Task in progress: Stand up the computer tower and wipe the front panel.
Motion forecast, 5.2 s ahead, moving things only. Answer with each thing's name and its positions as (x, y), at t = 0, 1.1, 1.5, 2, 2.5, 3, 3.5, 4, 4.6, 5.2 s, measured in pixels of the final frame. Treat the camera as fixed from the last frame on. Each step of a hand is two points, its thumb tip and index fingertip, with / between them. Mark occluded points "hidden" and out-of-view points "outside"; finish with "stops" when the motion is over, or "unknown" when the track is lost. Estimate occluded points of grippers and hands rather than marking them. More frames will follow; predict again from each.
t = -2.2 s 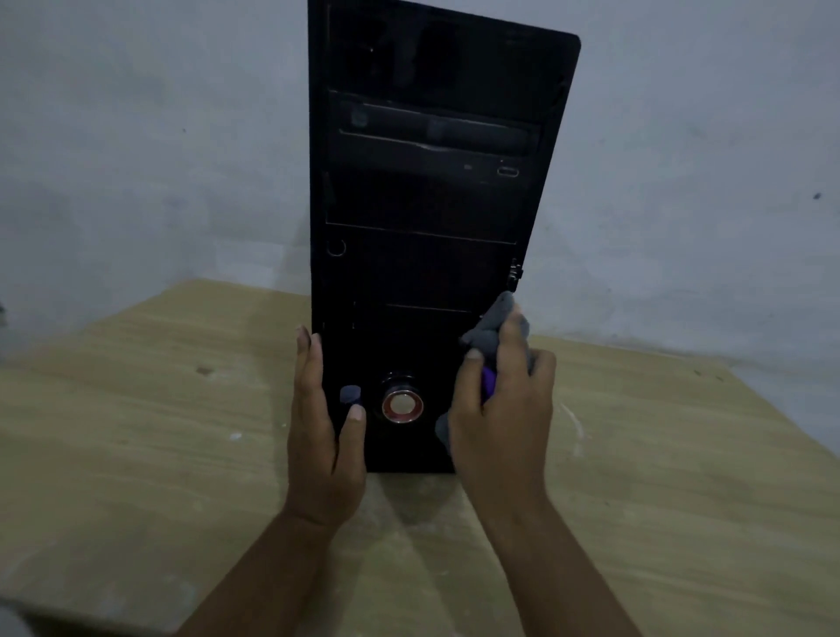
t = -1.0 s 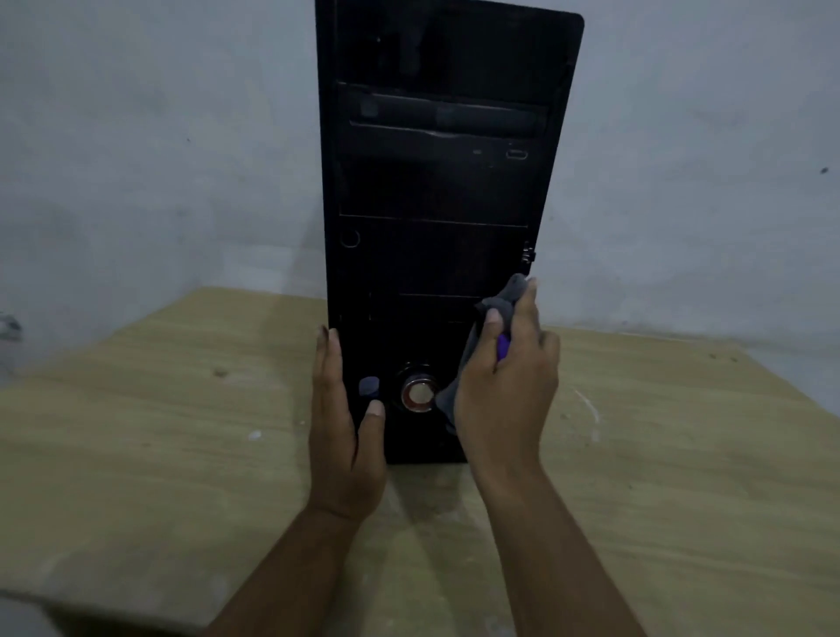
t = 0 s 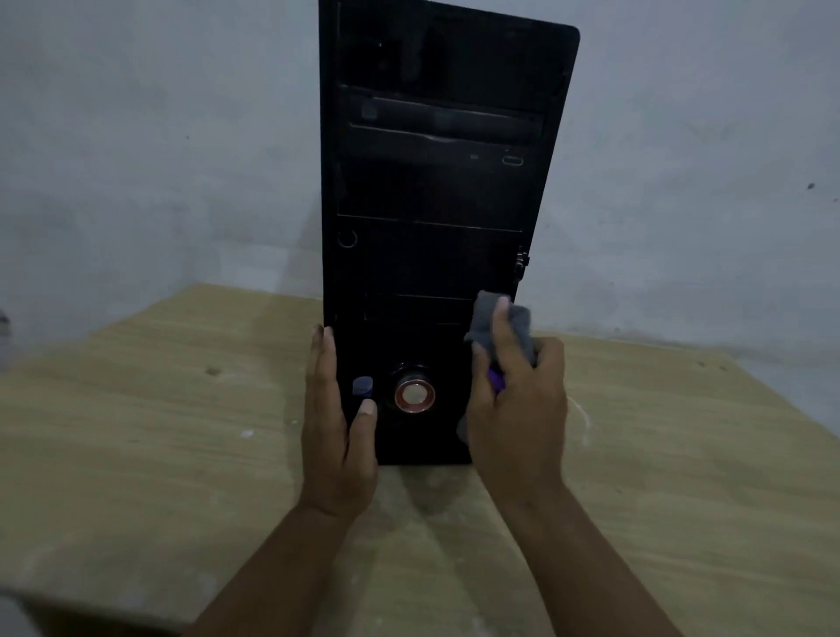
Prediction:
black computer tower: (432, 231) (441, 232) (439, 239) (441, 246) stops
grey cleaning cloth with purple patch: (499, 334) (352, 354) (439, 370) (432, 374) (392, 380) (406, 363) (439, 445) (460, 414) (388, 385) (381, 384)
left hand: (364, 392)/(329, 330) (336, 386)/(317, 335) (335, 386)/(319, 336) (340, 388)/(322, 336) stops
right hand: (478, 342)/(506, 293) (351, 372)/(336, 354) (422, 375)/(430, 362) (421, 378)/(428, 366) (381, 402)/(378, 379) (386, 378)/(390, 358) (453, 385)/(449, 394) (444, 399)/(450, 379) (388, 401)/(377, 369) (382, 409)/(365, 372)

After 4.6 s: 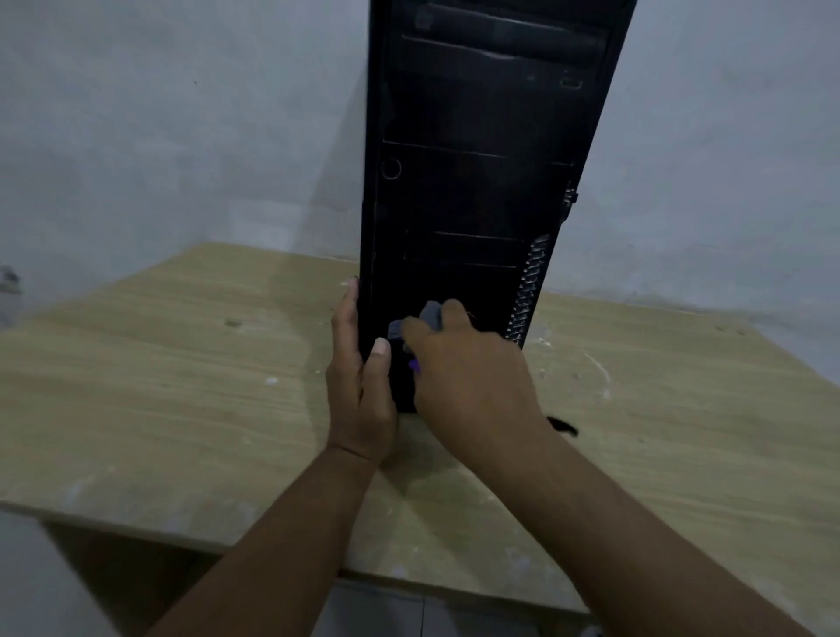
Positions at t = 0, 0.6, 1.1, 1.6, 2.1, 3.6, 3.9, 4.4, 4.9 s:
grey cleaning cloth with purple patch: (423, 326) (415, 325) (462, 347) (474, 378) (487, 358) (447, 457) (474, 394) (481, 366) (460, 357)
right hand: (423, 340)/(411, 310) (416, 350)/(397, 314) (454, 312)/(455, 300) (480, 328)/(478, 325) (467, 359)/(474, 329) (426, 385)/(424, 389) (483, 332)/(477, 338) (472, 327)/(490, 313) (436, 354)/(444, 334)

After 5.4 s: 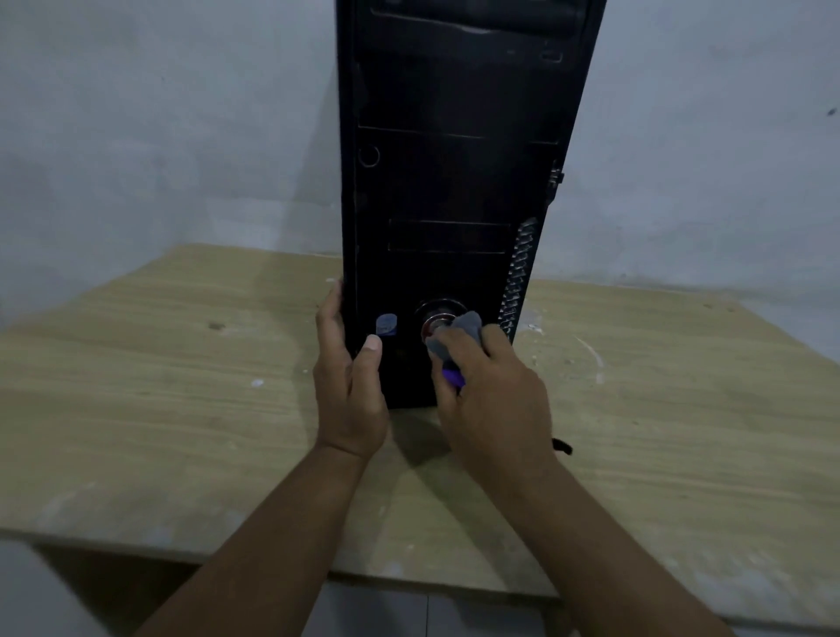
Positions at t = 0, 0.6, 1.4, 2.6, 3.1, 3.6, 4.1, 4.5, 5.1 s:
black computer tower: (457, 177) (456, 177) (458, 177) (463, 177) (463, 178) (466, 179) (463, 182) (473, 181) (474, 180)
grey cleaning cloth with purple patch: (454, 344) (445, 341) (447, 340) (462, 352) (457, 381) (453, 373) (458, 354) (489, 329) (460, 380)
right hand: (436, 357)/(439, 331) (423, 361)/(428, 337) (424, 363)/(434, 338) (441, 388)/(448, 349) (441, 351)/(430, 337) (442, 350)/(435, 329) (449, 371)/(439, 327) (496, 375)/(477, 334) (446, 356)/(445, 340)

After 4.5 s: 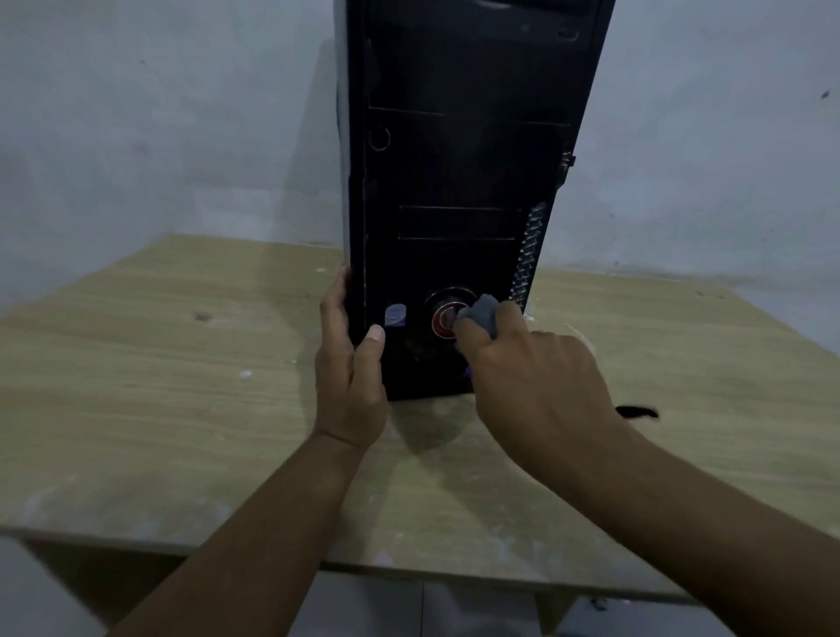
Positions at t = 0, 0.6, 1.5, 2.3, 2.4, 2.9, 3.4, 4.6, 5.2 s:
grey cleaning cloth with purple patch: (479, 315) (450, 367) (390, 301) (395, 359) (401, 367) (458, 384) (442, 376) (399, 383) (437, 397)
left hand: (372, 321)/(348, 269) (354, 313)/(344, 269) (338, 308)/(345, 270) (317, 307)/(342, 273) (323, 305)/(342, 276) (370, 310)/(335, 269) (361, 311)/(338, 270) (346, 311)/(335, 274) (412, 335)/(343, 273)
right hand: (486, 362)/(467, 321) (435, 343)/(434, 327) (376, 311)/(392, 284) (387, 384)/(374, 345) (395, 381)/(388, 347) (453, 346)/(498, 339) (430, 391)/(423, 360) (404, 418)/(382, 368) (440, 401)/(432, 361)

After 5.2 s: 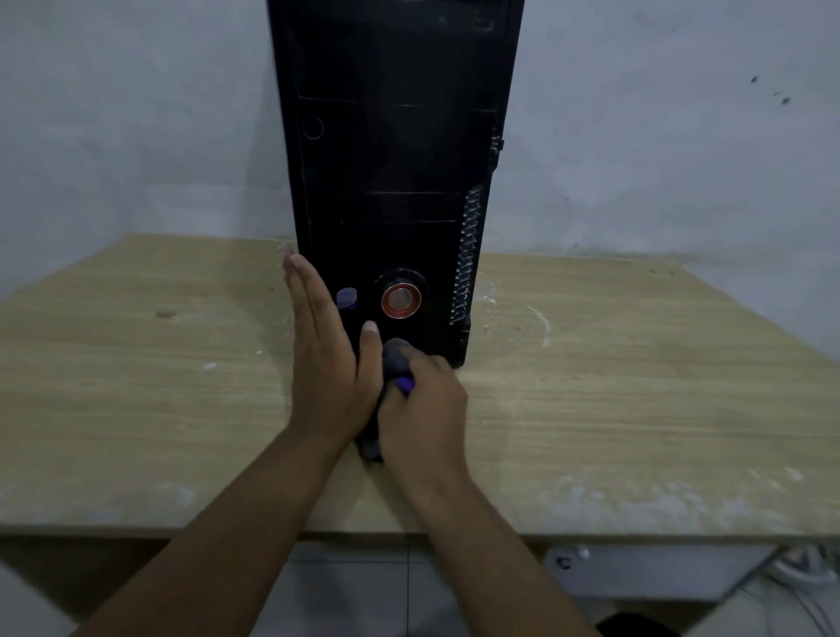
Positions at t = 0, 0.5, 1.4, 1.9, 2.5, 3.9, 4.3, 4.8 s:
black computer tower: (396, 154) (398, 154) (399, 154) (399, 153) (399, 147) (390, 144) (340, 151) (389, 149)
grey cleaning cloth with purple patch: (394, 374) (409, 389) (439, 386) (340, 389) (470, 320) (505, 131) (469, 145) outside
left hand: (367, 317)/(295, 259) (345, 310)/(299, 257) (325, 308)/(304, 257) (285, 302)/(283, 259) (344, 313)/(294, 253) (308, 104)/(256, 21) (203, 95)/(204, 9) (305, 111)/(266, 20)
right hand: (397, 378)/(388, 341) (437, 371)/(430, 340) (436, 381)/(436, 382) (347, 409)/(326, 370) (500, 305)/(483, 279) (537, 103)/(521, 93) (522, 113)/(509, 88) outside

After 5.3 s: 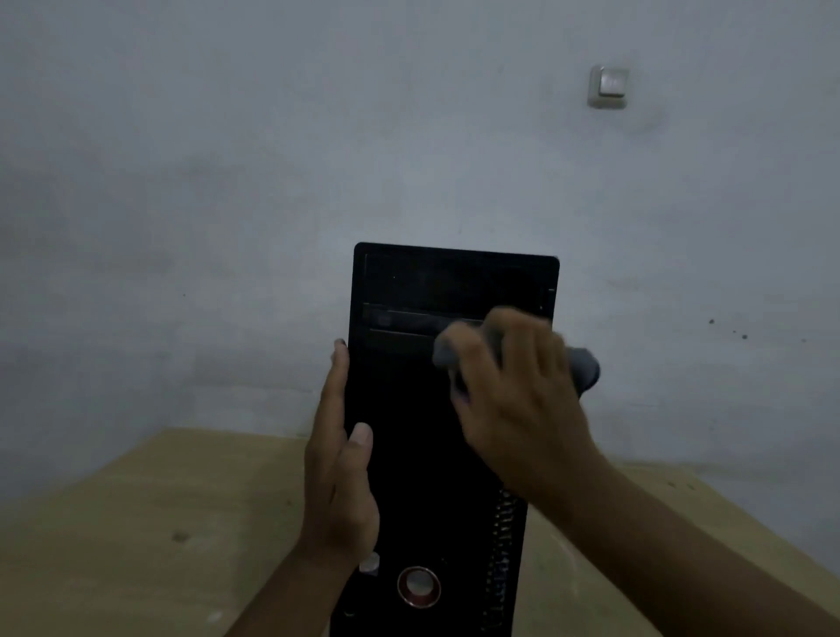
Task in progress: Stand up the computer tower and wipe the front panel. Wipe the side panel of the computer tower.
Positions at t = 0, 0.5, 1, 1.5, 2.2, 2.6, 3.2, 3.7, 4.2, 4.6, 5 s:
black computer tower: (440, 447) (439, 446) (437, 443) (443, 444) (436, 430) (476, 414) (551, 411) (552, 395) (545, 399) stops
grey cleaning cloth with purple patch: (505, 352) (482, 358) (419, 278) (541, 292) (532, 238) (428, 230) (466, 236) (462, 259) (489, 296) (455, 256) (475, 276)
left hand: (361, 406)/(342, 342) (339, 405)/(332, 345) (363, 394)/(345, 346) (393, 424)/(357, 360) (539, 458)/(427, 346) (456, 430)/(372, 317) (400, 294)/(384, 256) (376, 217)/(438, 256) (358, 217)/(432, 252) (362, 218)/(435, 257) (354, 210)/(437, 257)
right hand: (462, 368)/(461, 324) (416, 390)/(381, 349) (359, 309)/(322, 265) (473, 337)/(429, 286) (525, 210)/(514, 213) (422, 207)/(428, 207) (459, 228)/(463, 213) (431, 262)/(427, 236) (431, 279)/(453, 295) (408, 213)/(419, 226) (398, 279)/(414, 273)

